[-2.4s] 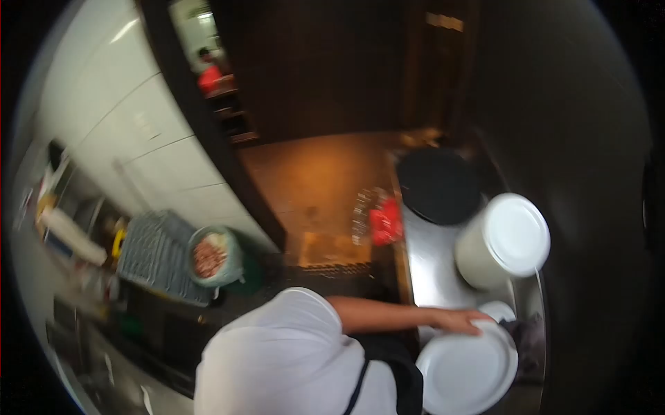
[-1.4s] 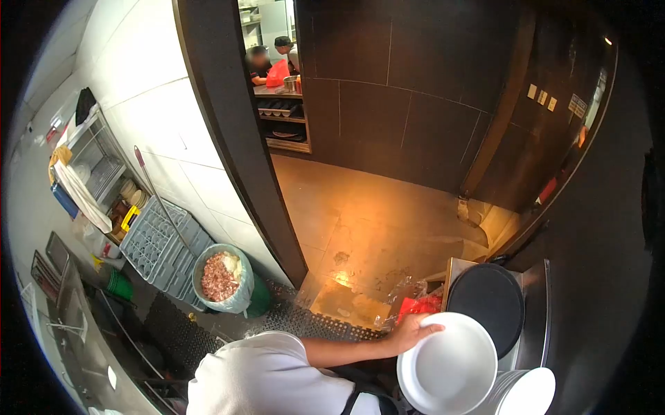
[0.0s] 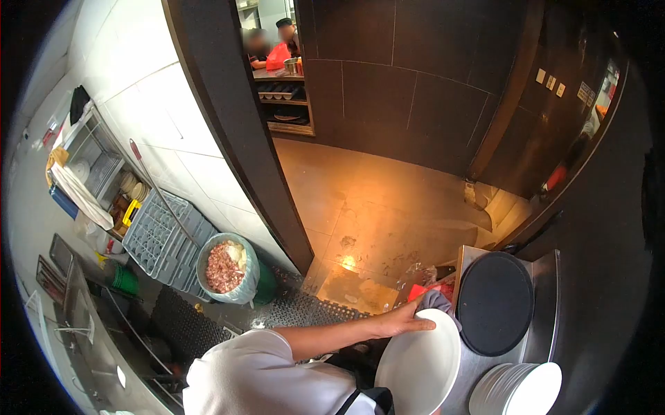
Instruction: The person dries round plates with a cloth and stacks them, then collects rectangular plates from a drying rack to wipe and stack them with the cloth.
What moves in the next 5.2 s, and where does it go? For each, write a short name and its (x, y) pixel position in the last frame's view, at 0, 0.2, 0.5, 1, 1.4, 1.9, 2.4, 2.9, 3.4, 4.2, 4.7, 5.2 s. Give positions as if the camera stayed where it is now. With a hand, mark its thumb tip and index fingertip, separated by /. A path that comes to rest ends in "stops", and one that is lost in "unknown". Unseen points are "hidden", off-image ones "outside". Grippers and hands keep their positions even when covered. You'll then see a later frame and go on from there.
purple-gray cloth: hidden hidden hidden (465, 369) (497, 322) (495, 349) (491, 379) outside outside outside outside outside
round white plate: (419, 364) (415, 362) (410, 361) (423, 357) (451, 379) (441, 359) (441, 370) (509, 352) (529, 386) (527, 404) (524, 398) (525, 397)
left hand: (435, 325)/(440, 292) (428, 324)/(434, 284) (419, 323)/(434, 295) (430, 317)/(437, 315) (477, 349)/(492, 331) (452, 317)/(459, 315) (457, 330)/(459, 327) (503, 317)/(504, 316) (536, 353)/(535, 347) (546, 372)/(544, 370) (544, 362)/(544, 362) outside

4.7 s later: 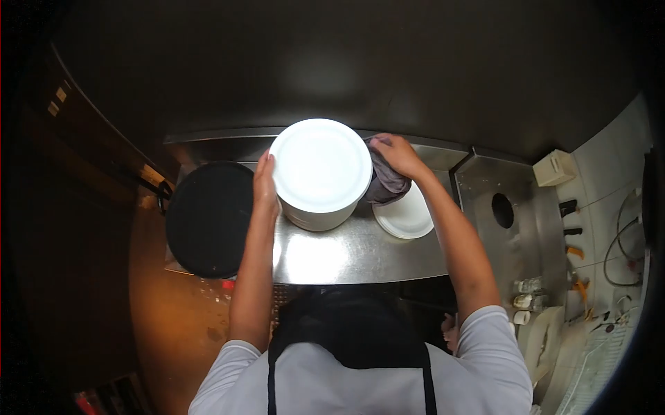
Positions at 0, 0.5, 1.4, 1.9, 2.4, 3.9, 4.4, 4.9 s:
purple-gray cloth: (384, 178) (400, 192) (410, 217) (402, 217) (468, 230) (484, 287) (464, 240) (454, 227)
round white plate: (320, 165) (335, 164) stops
round white plate: (405, 210) (405, 210) (405, 210) (402, 204) (408, 205) (423, 263) (422, 273) (416, 276)
left hand: (269, 156)/(275, 148) (373, 238)/(365, 230) (385, 231)/(367, 214) (369, 219)/(361, 210) (380, 213)/(370, 208) (388, 264)/(377, 254) (403, 259)/(391, 246) (384, 273)/(370, 259)
right hand: (373, 141)/(373, 138) (392, 205)/(395, 186) (411, 236)/(402, 218) (393, 229)/(387, 214) (460, 232)/(466, 220) (467, 265)/(439, 264) (480, 243)/(450, 232) (432, 275)/(409, 286)

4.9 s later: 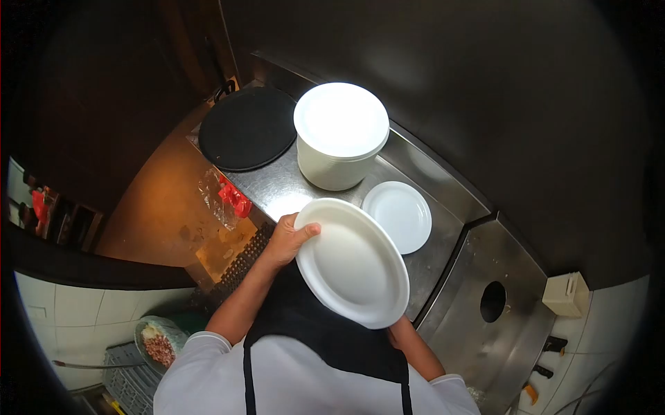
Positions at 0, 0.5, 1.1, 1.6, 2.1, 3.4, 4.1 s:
purple-gray cloth: (408, 221) (409, 209) (351, 105) (350, 129) (337, 160) (404, 210) (427, 236)
round white plate: (351, 262) (308, 129) (329, 116) (345, 119) stops
round white plate: (397, 217) (397, 217) (397, 217) (397, 217) (397, 217) (397, 217) (437, 212)
left hand: (319, 224)/(321, 211) (270, 117)/(274, 116) (286, 99)/(291, 101) (299, 105)/(297, 103) (282, 115)/(291, 110) (360, 189)/(364, 200) (371, 210)/(365, 201)
right hand: (357, 257)/(331, 254) (435, 178)/(411, 164) (347, 97)/(344, 78) (356, 126)/(350, 110) (349, 145)/(342, 132) (389, 212)/(400, 191) (419, 247)/(428, 232)

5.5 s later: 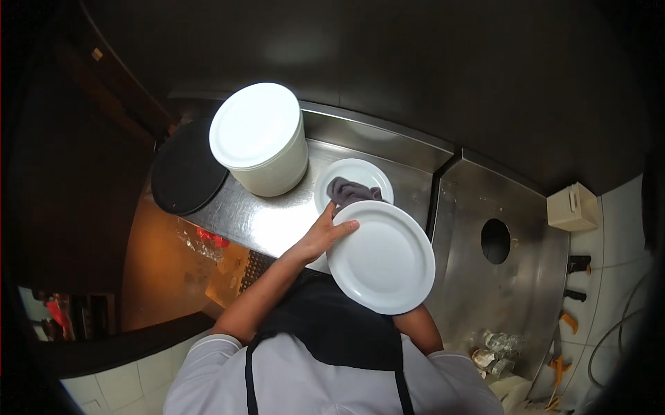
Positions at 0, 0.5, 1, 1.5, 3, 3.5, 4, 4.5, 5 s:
purple-gray cloth: (353, 192) (364, 205) (380, 223) hidden (366, 271) (383, 219) (342, 205) (357, 195) (368, 197)
round white plate: (380, 257) (364, 252) (350, 255) (334, 252) (227, 149) (253, 123) stops
round white plate: (354, 178) (354, 178) (354, 178) (354, 178) (354, 178) (354, 178) (354, 178) (354, 178) (324, 197)
left hand: (356, 223)/(343, 200) (327, 218)/(328, 215) (327, 216)/(328, 213) (298, 218)/(293, 203) (192, 162)/(196, 157) (224, 142)/(212, 142) (300, 212)/(298, 206) (318, 216)/(311, 200) (314, 213)/(307, 194)
right hand: (390, 225)/(375, 213) (380, 256)/(363, 239) (379, 235)/(367, 202) (327, 243)/(312, 233) (368, 249)/(351, 242) (391, 197)/(396, 179) (332, 217)/(322, 203) (338, 195)/(335, 169) (361, 200)/(356, 180)

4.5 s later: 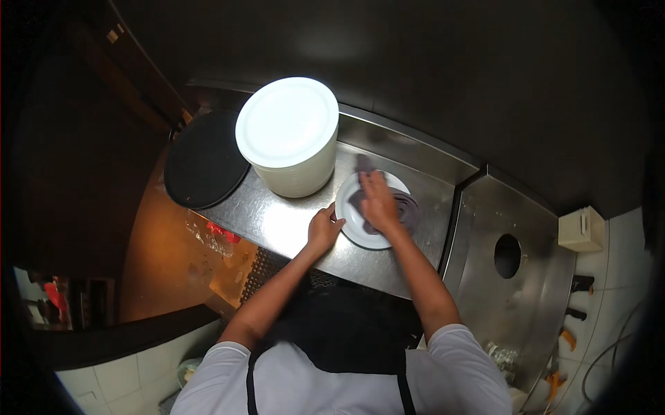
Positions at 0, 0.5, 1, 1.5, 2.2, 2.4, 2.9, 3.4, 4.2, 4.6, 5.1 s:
purple-gray cloth: (384, 203) (395, 206) (403, 242) (446, 227) (338, 218) (351, 253) (382, 340) (363, 275) (319, 361) (306, 331) (295, 300)
round white plate: (373, 209) (371, 211) (393, 216) (423, 243) (406, 287) (404, 294) (379, 262) (321, 297) (298, 258) (292, 293) (242, 152)
left hand: (343, 222)/(337, 204) (339, 218)/(333, 198) (345, 208)/(336, 201) (355, 209)/(353, 196) (348, 216)/(337, 211) (361, 209)/(353, 192) (365, 205)/(363, 201) (344, 231)/(352, 205) (293, 200)/(305, 195) (280, 234)/(295, 214) (209, 139)/(218, 135)
right hand: (365, 202)/(364, 176) (388, 208)/(384, 188) (389, 256)/(384, 238) (446, 243)/(453, 225) (373, 264)/(354, 250) (379, 278)/(364, 260) (385, 336)/(405, 312) (358, 266)/(354, 242) (313, 362)/(342, 322) (295, 259)/(287, 244) (284, 286)/(289, 274)

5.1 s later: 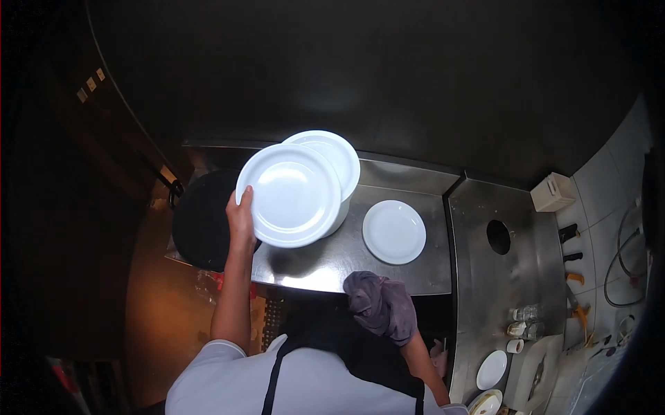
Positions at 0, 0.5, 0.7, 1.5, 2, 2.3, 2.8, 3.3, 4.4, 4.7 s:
purple-gray cloth: (380, 304) (412, 292) (425, 269) (402, 249) (392, 245) (412, 241) (401, 240) (422, 236) (428, 282) (430, 300)
round white plate: (289, 195) (308, 172) (314, 169) stops
round white plate: (394, 231) (394, 231) (394, 231) (394, 231) (394, 231) (389, 232) (394, 222) (399, 224) (413, 275) (372, 249)
left hand: (249, 188)/(252, 184) (270, 173)/(268, 169) (278, 173)/(262, 170) (374, 247)/(358, 227) (369, 246)/(358, 227) (371, 244)/(360, 225) (372, 210)/(370, 209) (370, 214)/(376, 214) (381, 245)/(378, 225) (332, 227)/(333, 220)
right hand: (370, 295)/(367, 286) (423, 274)/(409, 266) (442, 246)/(429, 234) (408, 250)/(403, 238) (386, 253)/(377, 238) (416, 233)/(415, 221) (386, 241)/(385, 227) (389, 261)/(386, 247) (424, 267)/(408, 257) (432, 271)/(419, 255)

